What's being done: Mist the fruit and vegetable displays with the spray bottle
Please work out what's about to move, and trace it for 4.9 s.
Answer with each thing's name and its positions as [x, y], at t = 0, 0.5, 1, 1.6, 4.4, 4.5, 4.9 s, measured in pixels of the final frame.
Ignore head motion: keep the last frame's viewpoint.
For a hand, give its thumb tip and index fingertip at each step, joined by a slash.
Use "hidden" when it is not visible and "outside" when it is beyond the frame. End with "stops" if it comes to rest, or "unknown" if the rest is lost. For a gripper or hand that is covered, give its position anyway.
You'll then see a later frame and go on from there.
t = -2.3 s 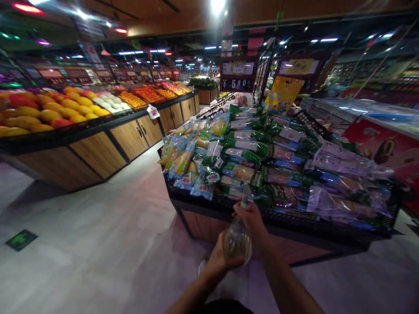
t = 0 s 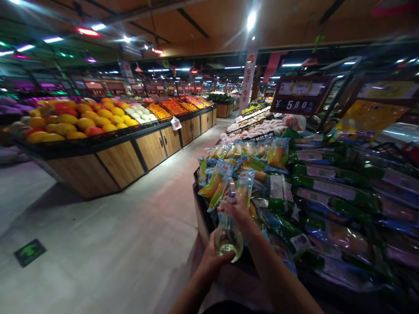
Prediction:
clear spray bottle with yellowish liquid: [229, 229] [196, 201] [251, 193] [189, 179] [173, 136] [175, 135] [197, 134]
left hand: [234, 253]/[225, 229] [195, 214]/[195, 208] [243, 205]/[251, 195] [190, 186]/[193, 186] [184, 136]/[183, 133] [185, 136]/[184, 133] [195, 135]/[198, 137]
right hand: [221, 201]/[226, 197] [188, 184]/[193, 179] [259, 171]/[270, 173] [184, 164]/[189, 161] [169, 132]/[173, 131] [171, 131]/[175, 130] [198, 128]/[201, 129]

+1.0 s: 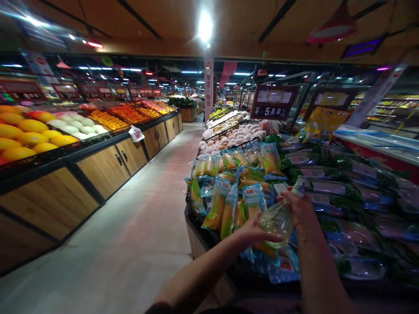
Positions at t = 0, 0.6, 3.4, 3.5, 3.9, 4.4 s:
clear spray bottle with yellowish liquid: [280, 218] [193, 217] [143, 154] [145, 153] [173, 147] [185, 141]
left hand: [286, 241]/[278, 220] [200, 229]/[196, 221] [159, 152]/[156, 149] [160, 152]/[157, 148] [172, 149]/[174, 150] [182, 139]/[187, 142]
right hand: [280, 189]/[287, 188] [180, 197]/[185, 191] [137, 151]/[141, 148] [140, 149]/[144, 147] [173, 140]/[177, 140] unknown

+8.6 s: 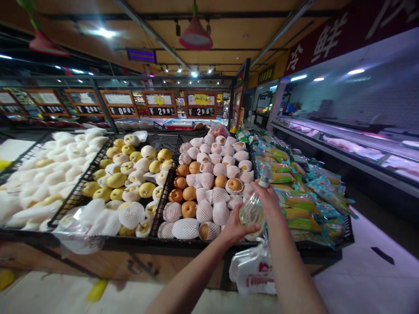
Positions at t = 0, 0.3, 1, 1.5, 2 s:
clear spray bottle with yellowish liquid: [254, 207] [253, 242] [131, 302] outside [79, 274]
left hand: [261, 229]/[248, 207] [261, 289]/[244, 235] outside/[136, 293] outside outside/[95, 263]

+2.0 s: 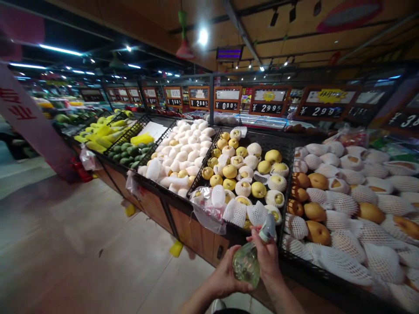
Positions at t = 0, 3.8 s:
clear spray bottle with yellowish liquid: [251, 258] [235, 162]
left hand: [252, 296]/[244, 247] [237, 170]/[234, 164]
right hand: [252, 227]/[255, 229] [233, 146]/[237, 147]

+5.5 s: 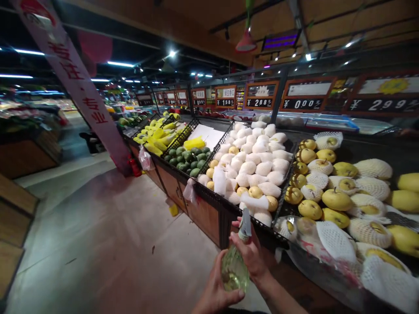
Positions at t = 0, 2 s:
clear spray bottle with yellowish liquid: [237, 260] [228, 222]
left hand: [242, 298]/[233, 252] [212, 240]/[229, 225]
right hand: [233, 232]/[235, 225] [236, 203]/[244, 209]

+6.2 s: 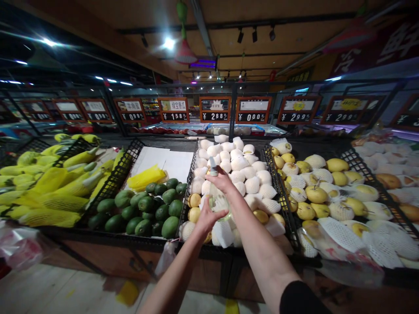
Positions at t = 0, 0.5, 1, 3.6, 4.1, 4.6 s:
clear spray bottle with yellowish liquid: [217, 192] [233, 189] [289, 268] [74, 282] [151, 257] [100, 261]
left hand: [229, 209]/[216, 196] [243, 211]/[231, 193] outside/[274, 264] [76, 296]/[85, 276] unknown
right hand: [205, 176]/[208, 172] [226, 169]/[230, 166] [277, 237]/[281, 232] [65, 259]/[76, 250] [153, 227]/[166, 225] [78, 241]/[98, 232]

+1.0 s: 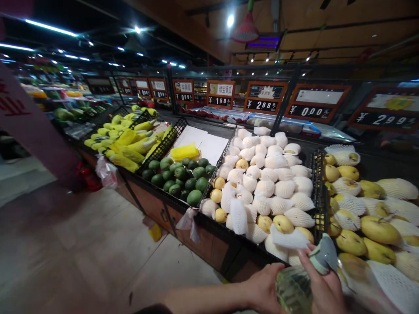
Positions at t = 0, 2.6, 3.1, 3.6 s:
clear spray bottle with yellowish liquid: [301, 283] [131, 205] [176, 212] [146, 199]
left hand: outside/[284, 272] [131, 214]/[136, 205] unknown
right hand: [297, 248]/[304, 246] [128, 189]/[134, 186] [182, 191]/[191, 193] [136, 180]/[147, 179]

